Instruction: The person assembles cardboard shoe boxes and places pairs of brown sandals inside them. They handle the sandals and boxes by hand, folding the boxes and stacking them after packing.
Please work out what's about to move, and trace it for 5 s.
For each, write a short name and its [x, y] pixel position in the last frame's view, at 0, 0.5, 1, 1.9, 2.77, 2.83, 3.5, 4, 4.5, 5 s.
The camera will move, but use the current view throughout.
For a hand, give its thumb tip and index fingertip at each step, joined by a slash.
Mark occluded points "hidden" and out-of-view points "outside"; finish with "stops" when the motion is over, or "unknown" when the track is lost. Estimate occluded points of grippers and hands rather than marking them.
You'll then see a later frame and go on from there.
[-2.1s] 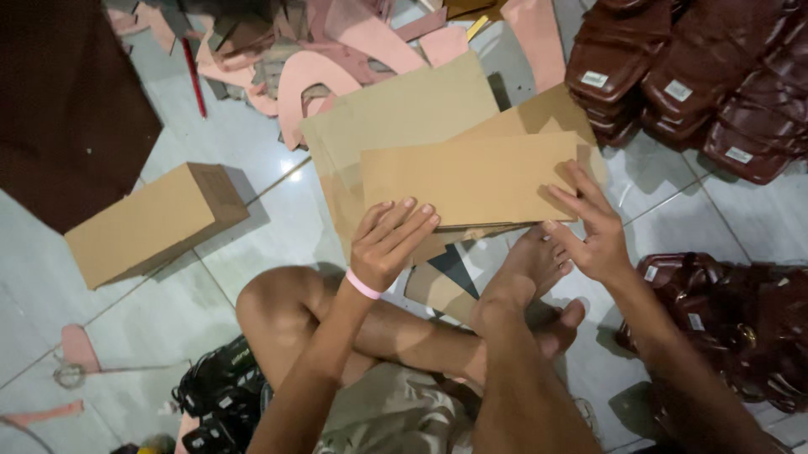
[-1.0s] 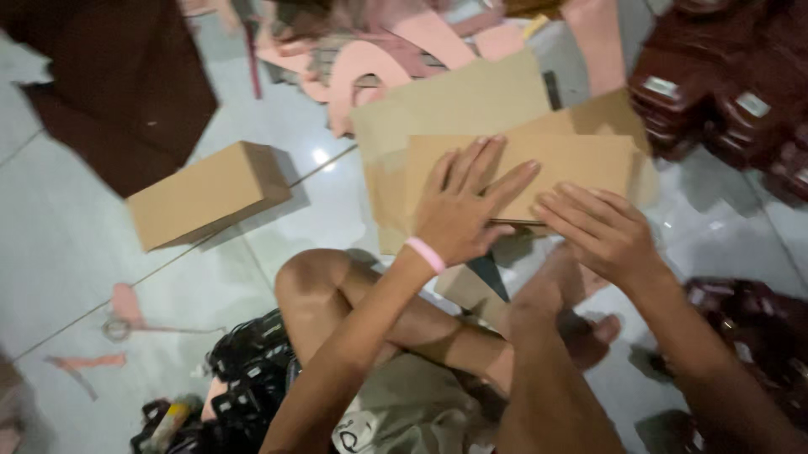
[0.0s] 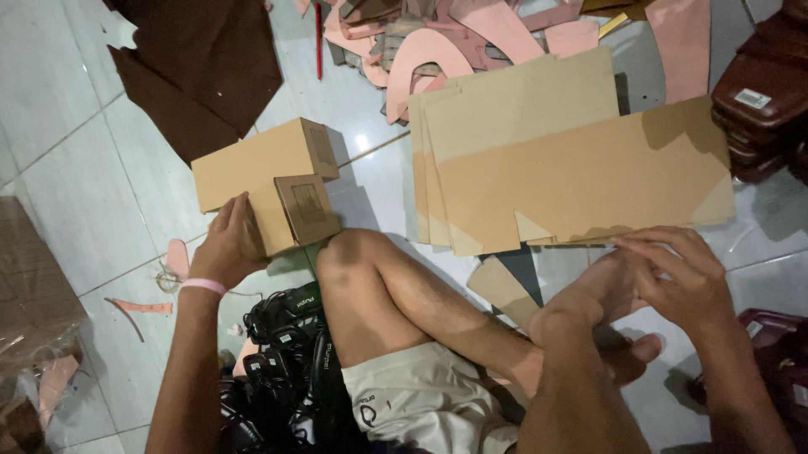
cardboard shoe box: [271, 217] [263, 181] [268, 172] stops
cardboard shoe box: [581, 174] [581, 174] [581, 174] [541, 177] [568, 167] [565, 163] [540, 163] [546, 166] [533, 190] [531, 130]
left hand: [267, 266]/[241, 197] [308, 213]/[286, 183] [484, 236]/[515, 227] [447, 190]/[397, 138] [472, 179]/[473, 146] [470, 177]/[470, 143] [468, 173]/[449, 117] [491, 175]/[464, 169] [411, 158]/[414, 140] [435, 71]/[442, 73]
right hand: [638, 254]/[622, 240] [618, 263]/[603, 248] [585, 278]/[566, 264] [549, 192]/[583, 186] [610, 180]/[604, 172] [611, 182]/[604, 172] [622, 185]/[611, 165] [613, 159]/[641, 107] [633, 157]/[647, 143] [622, 199]/[604, 175]

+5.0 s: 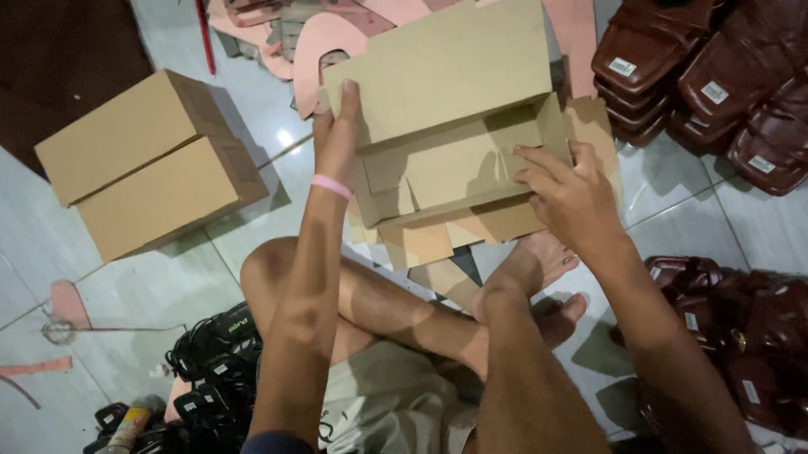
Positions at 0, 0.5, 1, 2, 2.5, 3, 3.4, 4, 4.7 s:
cardboard shoe box: [448, 139] [448, 168] [473, 178] [465, 149] stops
brown strappy sandal: hidden hidden hidden hidden hidden outside [802, 318] [771, 293] [425, 242]
brown strappy sandal: hidden hidden hidden hidden hidden hidden hidden outside [516, 262]
pair of brown sandals: hidden hidden [796, 347] [796, 347] outside outside [718, 217] stops
left hand: [347, 90]/[356, 91] [350, 212]/[342, 171] [365, 214]/[365, 182] [718, 382]/[737, 339] [795, 369]/[803, 289] [762, 277]/outside [723, 323]/[747, 264] [643, 312]/[701, 257] [355, 286]/[284, 184]
right hand: [535, 194]/[517, 174] [555, 198]/[558, 141] [614, 236]/[632, 188] outside outside outside outside outside [561, 248]/[546, 202]

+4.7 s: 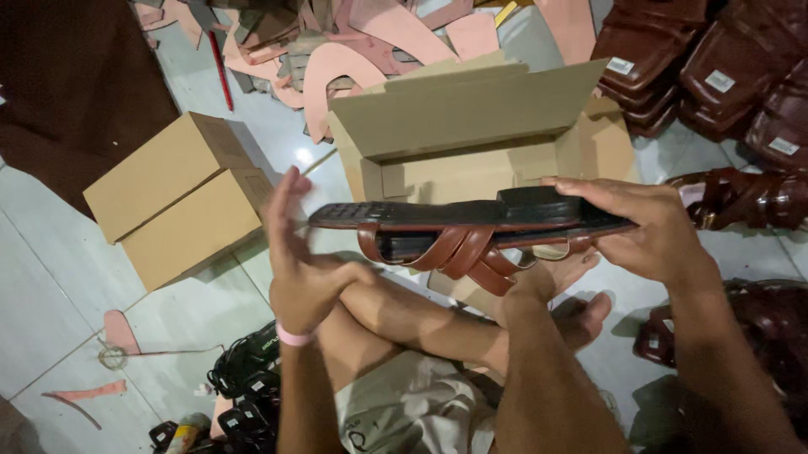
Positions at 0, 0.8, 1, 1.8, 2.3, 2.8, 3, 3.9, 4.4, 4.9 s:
brown strappy sandal: [442, 227] [417, 215] [438, 216] [473, 201] [395, 199] [443, 233] [454, 244] [457, 261] [498, 211] [506, 198]
brown strappy sandal: [530, 242] [578, 234] [595, 235] [620, 244] [589, 287] [587, 254] stops
left hand: [375, 267]/[307, 175] [325, 207]/[297, 172] [342, 204]/[316, 161] [359, 232]/[374, 160] [286, 205]/[333, 141] [336, 231]/[384, 168] [348, 227]/[410, 192] [365, 219]/[438, 200] [459, 192]/[429, 132] [522, 223]/[412, 127]
right hand: [578, 228]/[560, 183] [623, 236]/[617, 209] [638, 238]/[638, 211] [655, 219]/[652, 191] [643, 269]/[630, 245] [516, 279]/[532, 236] [528, 270]/[534, 241] [530, 311]/[546, 309] [578, 248]/[553, 232] [550, 266]/[544, 221]

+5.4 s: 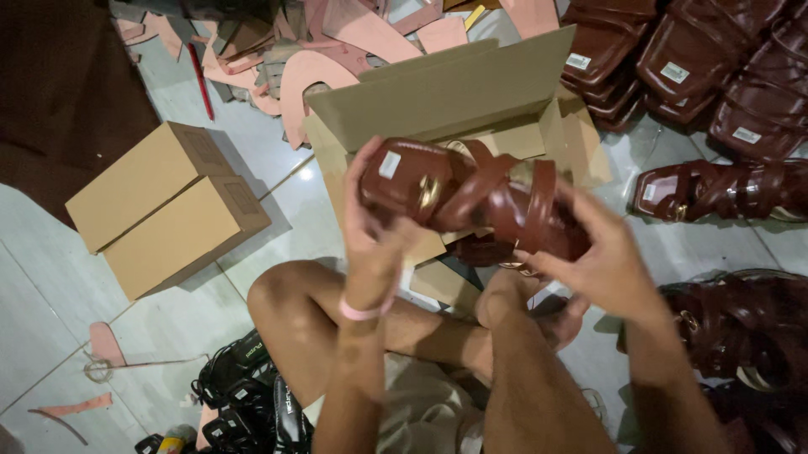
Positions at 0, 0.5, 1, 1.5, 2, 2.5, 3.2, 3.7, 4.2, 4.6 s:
brown strappy sandal: [473, 199] [462, 158] stops
brown strappy sandal: [505, 252] [505, 252] [556, 252] [613, 254] [584, 254] [603, 255] [513, 181] [467, 159] [459, 162] [468, 164]
left hand: [410, 206]/[372, 150] [367, 227]/[365, 181] [481, 280]/[498, 245] [508, 277]/[513, 254] [506, 302]/[493, 232] [474, 270]/[487, 252] [411, 235]/[423, 169] [392, 209]/[393, 169] [371, 220]/[385, 195] [392, 214]/[405, 162]
right hand: [532, 247]/[541, 184] [531, 178]/[529, 133] [581, 294]/[603, 252] [648, 284]/[660, 267] [636, 302]/[664, 283] [657, 257]/[666, 264] [581, 194]/[575, 198] [537, 171]/[527, 148] [552, 180]/[533, 142] [541, 174]/[520, 123]

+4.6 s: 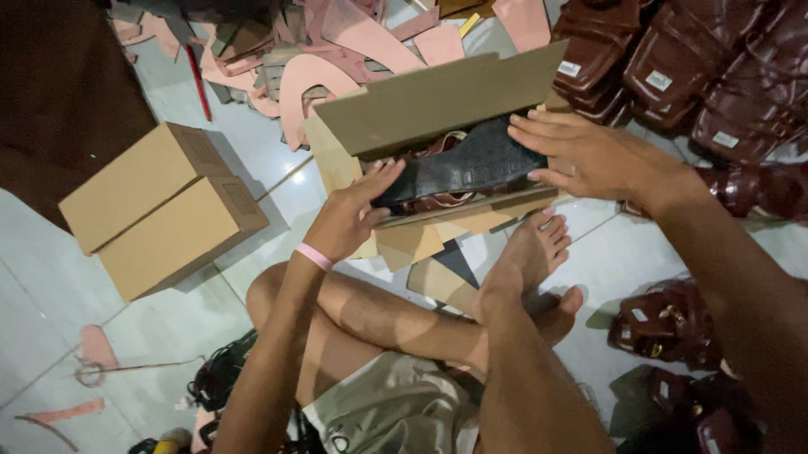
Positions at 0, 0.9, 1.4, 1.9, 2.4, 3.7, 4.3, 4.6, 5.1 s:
cardboard shoe box: [448, 139] [433, 156] [433, 162] [436, 153] [429, 145] [426, 150] [438, 152] [452, 149] [293, 245]
brown strappy sandal: [461, 166] [431, 176] [431, 176] hidden hidden hidden hidden hidden hidden
left hand: [387, 218]/[398, 166] [400, 210]/[351, 154] [396, 205]/[329, 165] [398, 214]/[400, 188] [418, 208]/[420, 198] [416, 213]/[426, 201] [393, 218]/[404, 197] [442, 221]/[439, 166] [297, 316]/[257, 224]
right hand: [532, 175]/[510, 126] [457, 175]/[455, 101] [383, 143]/[349, 84] [495, 199]/[440, 176] [485, 198]/[441, 175] [511, 197]/[461, 182] [501, 190]/[466, 180] [500, 202]/[479, 179] [547, 218]/[549, 199]

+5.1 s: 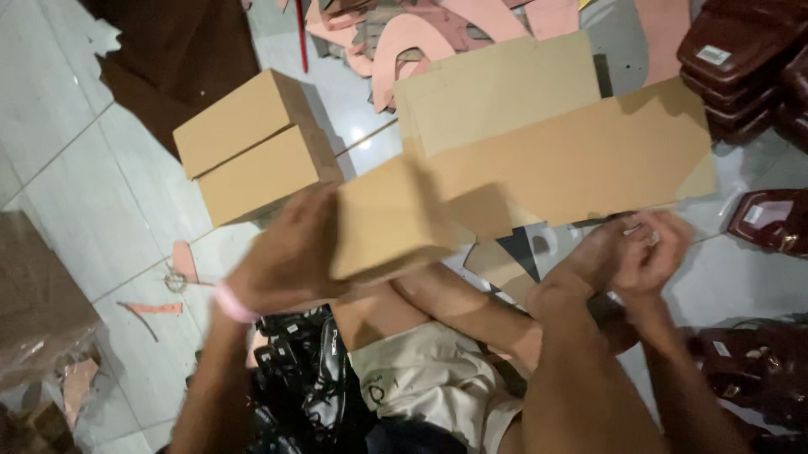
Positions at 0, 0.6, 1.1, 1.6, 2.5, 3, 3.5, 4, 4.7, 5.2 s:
cardboard shoe box: [366, 227] [287, 203] [277, 185] [269, 182] stops
cardboard shoe box: [568, 158] [568, 158] [568, 158] [568, 158] [523, 193] [544, 175] [539, 175] [531, 177] [488, 129] [483, 138]
left hand: [355, 286]/[331, 191] [275, 220]/[261, 181] [294, 202]/[277, 150] [461, 219]/[483, 193] [459, 211]/[414, 166] [476, 192]/[476, 170] [494, 203]/[471, 155] [503, 197]/[490, 182] [431, 94]/[442, 94] [345, 171]/[359, 162]
right hand: [637, 237]/[644, 216] [585, 239]/[587, 231] [586, 237]/[586, 231] [587, 246]/[585, 239] [551, 225]/[581, 211] [581, 181]/[588, 183] [612, 221]/[617, 190] [618, 192]/[656, 148] [618, 226]/[598, 195] [660, 358]/[698, 343]

